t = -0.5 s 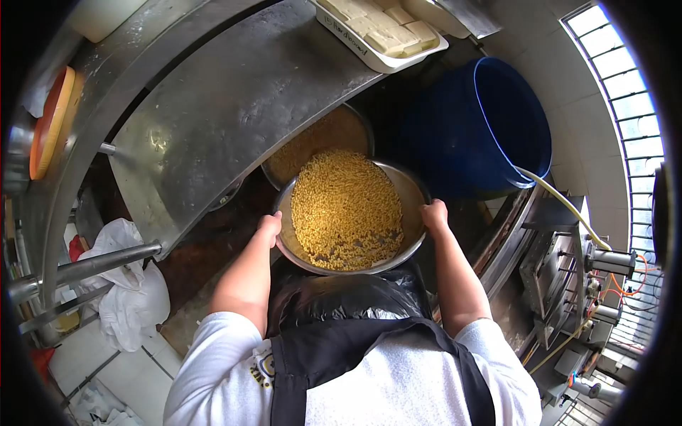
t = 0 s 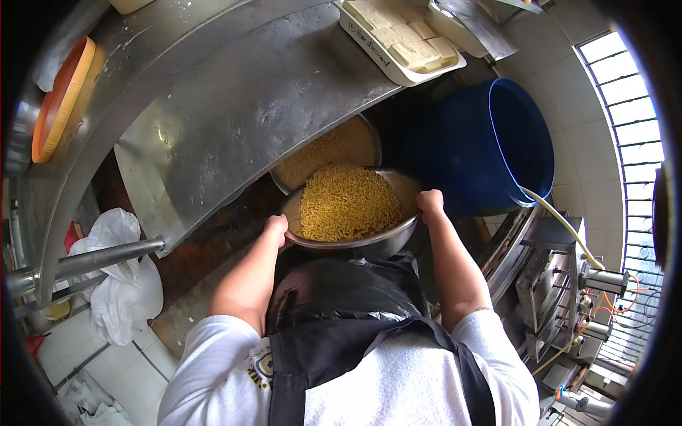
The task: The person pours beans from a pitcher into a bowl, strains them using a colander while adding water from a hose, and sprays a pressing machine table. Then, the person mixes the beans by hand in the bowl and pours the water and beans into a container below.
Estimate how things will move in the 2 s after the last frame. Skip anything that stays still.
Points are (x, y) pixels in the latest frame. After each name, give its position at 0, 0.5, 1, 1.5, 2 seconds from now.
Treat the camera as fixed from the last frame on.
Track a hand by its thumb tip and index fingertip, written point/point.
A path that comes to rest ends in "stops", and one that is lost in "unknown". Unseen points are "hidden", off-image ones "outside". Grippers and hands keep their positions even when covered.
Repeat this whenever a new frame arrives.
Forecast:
steel bowl of yellow beans: (352, 211) (343, 199) (342, 183) (351, 169) (346, 179)
left hand: (283, 213)/(287, 218) (278, 209)/(288, 209) (283, 208)/(287, 206) (285, 184)/(286, 184) (283, 191)/(286, 190)
right hand: (418, 200)/(418, 201) (400, 171)/(402, 172) (387, 130)/(400, 124) (412, 140)/(418, 134) (406, 136)/(404, 135)

